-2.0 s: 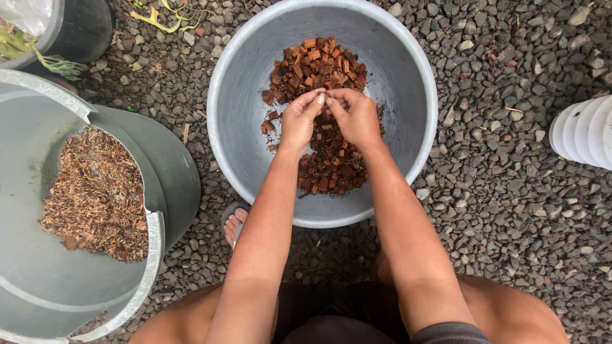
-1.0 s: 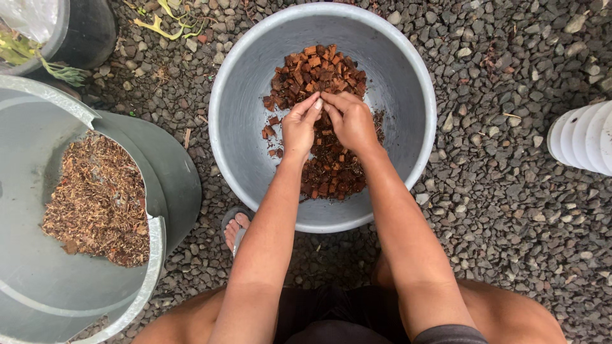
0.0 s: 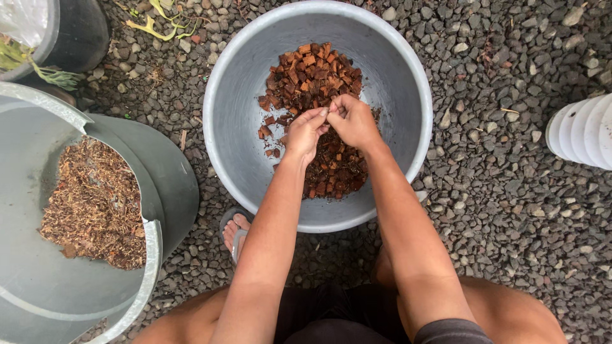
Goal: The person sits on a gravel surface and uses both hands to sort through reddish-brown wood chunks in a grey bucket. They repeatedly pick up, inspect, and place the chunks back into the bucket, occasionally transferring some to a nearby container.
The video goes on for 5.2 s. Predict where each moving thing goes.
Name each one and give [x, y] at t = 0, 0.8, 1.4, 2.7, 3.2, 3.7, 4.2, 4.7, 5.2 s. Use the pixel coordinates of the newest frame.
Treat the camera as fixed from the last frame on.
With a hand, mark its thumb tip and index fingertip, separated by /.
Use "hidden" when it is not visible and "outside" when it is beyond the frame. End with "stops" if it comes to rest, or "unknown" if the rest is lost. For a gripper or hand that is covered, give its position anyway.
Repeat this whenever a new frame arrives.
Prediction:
reddish-brown wood chunks: [327, 113] [326, 105] [320, 101] hidden hidden hidden hidden hidden hidden
reddish-brown wood chunks: hidden hidden hidden hidden hidden hidden hidden [327, 138] [326, 124]
left hand: [327, 104]/[331, 102] [318, 95]/[321, 94] [316, 95]/[322, 95] [297, 135]/[299, 136] [303, 185]/[296, 169] [312, 188]/[316, 176] [308, 183]/[313, 174] [311, 163]/[301, 159] [324, 119]/[326, 114]
right hand: [326, 111]/[331, 111] [325, 102]/[332, 102] [319, 103]/[321, 99] [329, 138]/[323, 135] [324, 186]/[324, 185] [336, 185]/[328, 175] [339, 177]/[330, 173] [328, 150]/[331, 138] [327, 123]/[325, 116]

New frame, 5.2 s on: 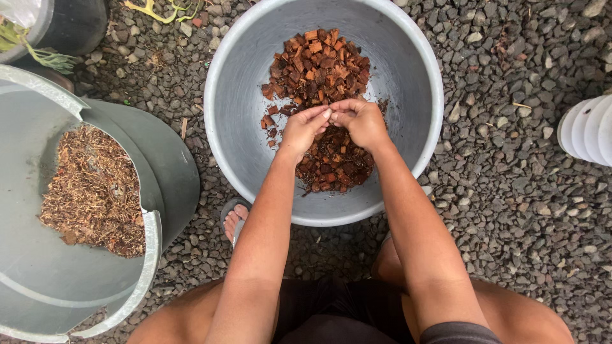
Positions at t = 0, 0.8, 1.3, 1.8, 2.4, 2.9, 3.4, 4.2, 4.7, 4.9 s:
reddish-brown wood chunks: [331, 115] [325, 87] [326, 94] [322, 96] [326, 92] hidden hidden hidden hidden hidden
reddish-brown wood chunks: hidden hidden hidden hidden hidden hidden [315, 135] [326, 96] [337, 70] [338, 89]
left hand: [329, 110]/[331, 105] [319, 87]/[324, 83] [325, 88]/[331, 90] [319, 87]/[323, 94] [324, 85]/[327, 83] [290, 70]/[279, 63] [297, 86]/[301, 80] [323, 90]/[329, 91] [307, 76]/[311, 72] [308, 77]/[300, 69]
right hand: [332, 114]/[330, 106] [331, 88]/[330, 74] [329, 95]/[330, 86] [325, 100]/[327, 92] [328, 98]/[336, 94] [326, 128]/[316, 125] [315, 139]/[313, 136] [328, 98]/[328, 97] [343, 68]/[345, 58] [334, 90]/[339, 81]

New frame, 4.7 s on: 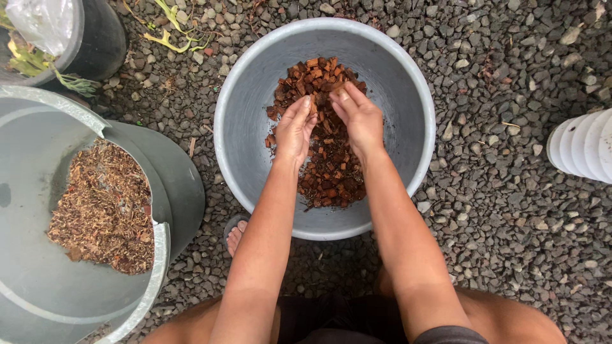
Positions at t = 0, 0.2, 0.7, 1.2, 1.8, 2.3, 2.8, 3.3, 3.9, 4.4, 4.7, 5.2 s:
reddish-brown wood chunks: [336, 94] [337, 110] hidden hidden hidden hidden hidden hidden hidden hidden hidden hidden
reddish-brown wood chunks: hidden hidden hidden hidden [354, 144] [342, 127] [339, 120] [330, 120] [331, 116] [323, 101] [325, 105] [327, 109]
left hand: [308, 99]/[312, 95] [309, 100]/[302, 93] [321, 165]/[316, 154] [339, 162]/[324, 148] [340, 171]/[333, 166] [340, 130]/[341, 122] [336, 122]/[334, 113] [328, 119]/[331, 116] [329, 114]/[330, 111] [323, 104]/[325, 94] [321, 108]/[322, 102] [323, 112]/[323, 107]
right hand: [342, 92]/[343, 82] [333, 112]/[338, 104] [362, 153]/[359, 141] [350, 184]/[348, 181] [360, 145]/[360, 146] [346, 129]/[343, 121] [342, 122]/[340, 115] [335, 122]/[333, 116] [332, 114]/[335, 113] [350, 106]/[352, 88] [329, 110]/[326, 100] [330, 114]/[330, 107]

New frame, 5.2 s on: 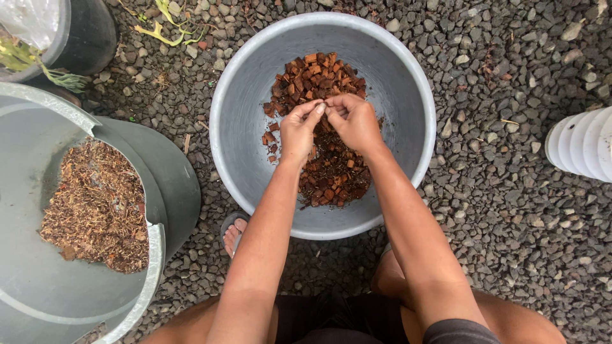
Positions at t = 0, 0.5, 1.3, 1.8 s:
reddish-brown wood chunks: [325, 105] [328, 108] [311, 100] [320, 103]
right hand: [328, 110]/[328, 103] [329, 113]/[330, 108] [335, 101]/[336, 86] [324, 108]/[323, 96]

